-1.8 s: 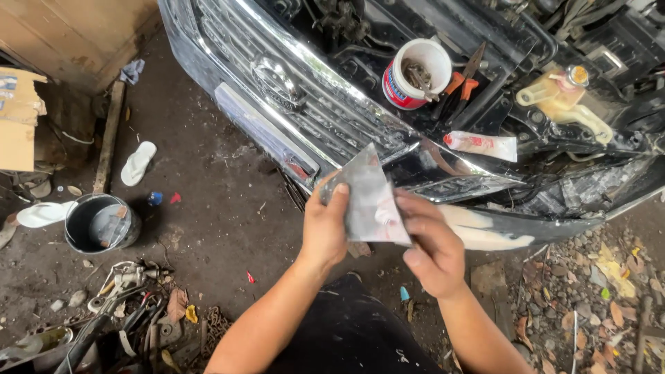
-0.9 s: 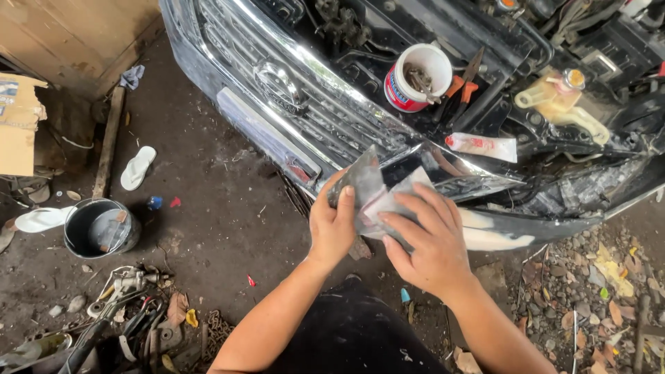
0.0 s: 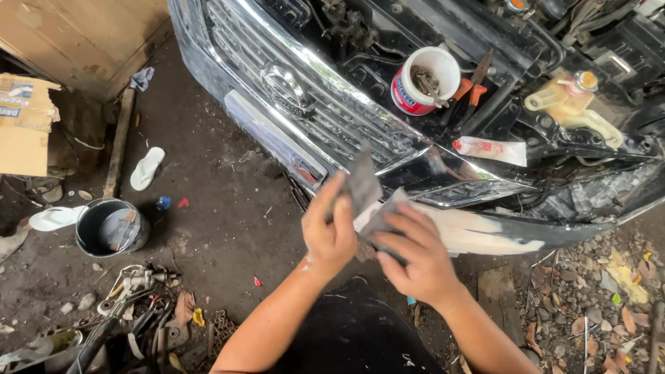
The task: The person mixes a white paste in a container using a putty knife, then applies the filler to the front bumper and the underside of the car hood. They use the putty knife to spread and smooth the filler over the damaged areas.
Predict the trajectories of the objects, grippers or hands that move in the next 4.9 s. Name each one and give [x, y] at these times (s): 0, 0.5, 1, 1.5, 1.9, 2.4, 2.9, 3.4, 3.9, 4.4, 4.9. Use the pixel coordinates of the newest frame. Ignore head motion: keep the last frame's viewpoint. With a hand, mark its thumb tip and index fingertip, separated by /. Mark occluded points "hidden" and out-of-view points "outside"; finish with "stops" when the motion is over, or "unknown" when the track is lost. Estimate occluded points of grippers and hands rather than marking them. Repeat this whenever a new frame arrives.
large metal putty spreader: [359, 189] [360, 189] [365, 188] [376, 202] [394, 193] [372, 195] [358, 184] [363, 186] [369, 185] [374, 194] [371, 197]
small metal putty spreader: [384, 221] [398, 211] [403, 210] [412, 219] [415, 201] [412, 227] [435, 205] [405, 207] [396, 210] [434, 202] [411, 225]
left hand: [351, 197]/[350, 175] [343, 184]/[344, 171] [354, 191]/[352, 173] [353, 189]/[354, 176] [371, 202]/[372, 181] [350, 179]/[356, 168] [335, 174]/[339, 162] [353, 184]/[351, 168] [358, 189]/[356, 174] [356, 193]/[359, 178] [354, 191]/[353, 173]
right hand: [381, 254]/[380, 237] [393, 241]/[392, 221] [389, 246]/[387, 223] [412, 246]/[407, 218] [405, 229]/[405, 210] [416, 244]/[411, 219] [416, 228]/[421, 205] [394, 238]/[390, 215] [388, 246]/[386, 221] [419, 229]/[418, 204] [405, 261]/[404, 239]

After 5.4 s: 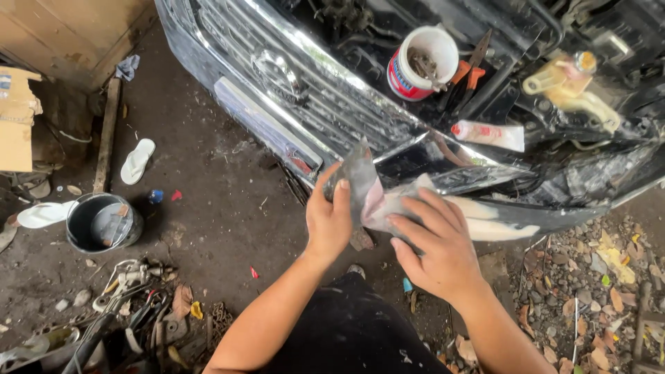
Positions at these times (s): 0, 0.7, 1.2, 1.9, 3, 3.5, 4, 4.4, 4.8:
large metal putty spreader: [359, 184] [369, 193] [372, 180] [352, 181] [383, 188] [356, 191] [368, 204] [353, 178] [358, 180]
small metal putty spreader: [401, 208] [402, 211] [386, 211] [396, 207] [398, 205] [397, 209] [398, 218] [395, 204] [387, 206]
left hand: [344, 181]/[342, 166] [347, 179]/[348, 167] [355, 190]/[357, 168] [339, 180]/[337, 164] [365, 200]/[365, 178] [336, 178]/[343, 170] [342, 190]/[342, 175] [341, 181]/[339, 166] [346, 184]/[340, 170]
right hand: [392, 242]/[389, 219] [401, 239]/[398, 209] [377, 241]/[372, 224] [388, 243]/[383, 221] [387, 234]/[386, 213] [404, 241]/[400, 215] [400, 248]/[397, 220] [387, 237]/[385, 214] [378, 239]/[374, 216]

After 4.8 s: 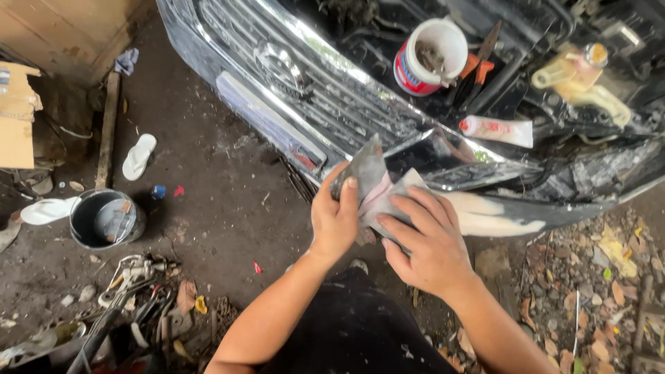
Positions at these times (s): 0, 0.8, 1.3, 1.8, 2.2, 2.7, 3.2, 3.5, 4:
large metal putty spreader: [365, 178] [383, 181] [342, 189] [335, 200] [354, 199] [356, 200] [348, 186] [367, 194] [417, 218]
small metal putty spreader: [395, 205] [395, 202] [401, 205] [371, 219] [391, 207] [386, 226] [388, 220] [389, 218] [489, 258]
left hand: [353, 182]/[346, 167] [369, 197]/[372, 176] [320, 177]/[328, 164] [320, 185]/[328, 168] [337, 210]/[340, 188] [338, 188]/[339, 170] [333, 187]/[333, 172] [352, 196]/[351, 181] [403, 206]/[410, 195]
right hand: [386, 239]/[382, 216] [382, 237]/[381, 216] [398, 234]/[394, 209] [373, 258]/[371, 232] [374, 246]/[378, 221] [373, 267]/[374, 245] [374, 253]/[371, 231] [383, 256]/[379, 232] [464, 286]/[471, 262]

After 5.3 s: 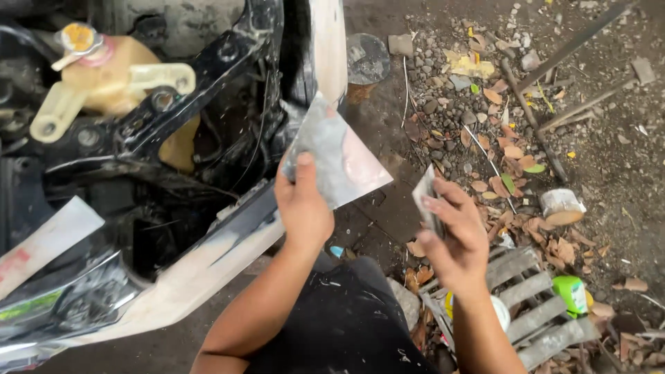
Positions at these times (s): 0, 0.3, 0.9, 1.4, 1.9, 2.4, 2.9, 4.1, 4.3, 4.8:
large metal putty spreader: [332, 158] [392, 88] outside outside outside outside outside outside outside outside
small metal putty spreader: [428, 202] [442, 110] [457, 16] outside outside outside outside outside outside outside
left hand: [304, 156]/[305, 141] [374, 96]/[368, 79] outside outside outside outside outside outside outside outside
right hand: [427, 228]/[432, 197] [427, 145]/[434, 118] [493, 4]/outside outside outside outside outside outside outside outside

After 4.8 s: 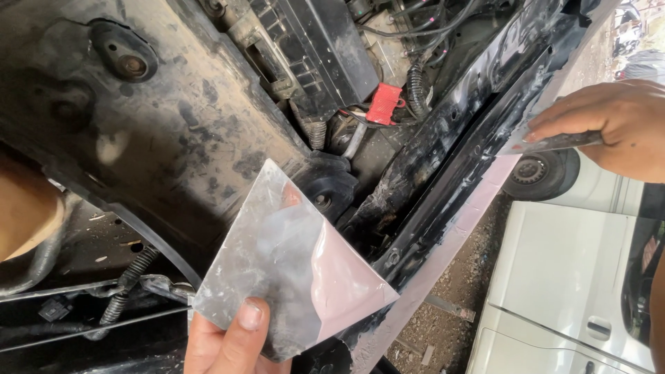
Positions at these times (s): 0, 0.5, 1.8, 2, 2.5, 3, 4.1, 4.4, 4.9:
large metal putty spreader: [288, 267] [291, 269] [294, 265] [296, 265] [301, 268] [302, 274] [335, 278] [351, 280] [236, 289]
small metal putty spreader: [542, 140] [543, 169] [521, 218] [496, 229] [496, 247] [494, 261] [571, 278] [457, 312] [486, 282]
left hand: [257, 298]/[254, 251] [260, 299]/[261, 249] [265, 304]/[264, 250] [266, 302]/[269, 252] [272, 309]/[277, 255] [270, 318]/[279, 263] [287, 313]/[294, 254] [313, 320]/[312, 245] [202, 352]/[196, 286]
right hand: [587, 140]/[538, 136] [579, 167]/[530, 161] [572, 236]/[510, 215] [540, 250]/[476, 226] [549, 275]/[487, 248] [542, 291]/[481, 261] [576, 318]/[568, 283] [462, 345]/[449, 336] [531, 312]/[477, 281]

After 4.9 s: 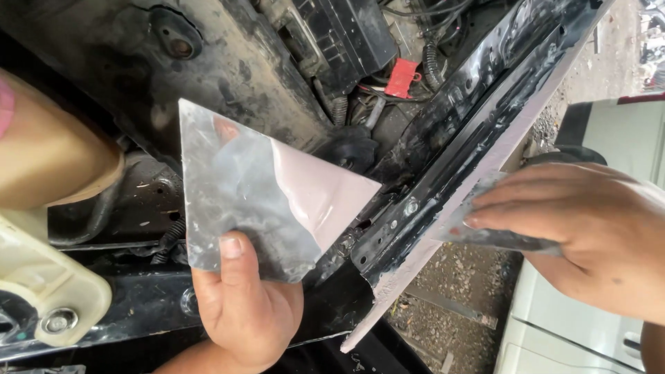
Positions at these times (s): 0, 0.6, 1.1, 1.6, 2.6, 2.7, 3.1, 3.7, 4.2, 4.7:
large metal putty spreader: [265, 197] [273, 208] [275, 213] stops
small metal putty spreader: [488, 220] [505, 234] [469, 244] [443, 263] [453, 305] [438, 294] [424, 293] [424, 285] [439, 296] [483, 229]
left hand: [237, 242]/[232, 194] [241, 253]/[241, 202] [240, 256]/[247, 204] [243, 255]/[249, 205] [245, 256]/[251, 198] [246, 256]/[251, 198] [243, 258]/[251, 200] [246, 261]/[252, 206] stops
right hand: [532, 246]/[480, 218] [550, 262]/[492, 237] [526, 283]/[453, 251] [495, 319]/[427, 266] [495, 358]/[436, 305] [483, 347]/[424, 295] [457, 350]/[409, 297] [448, 334]/[407, 290] [468, 360]/[426, 300] [523, 257]/[470, 229]

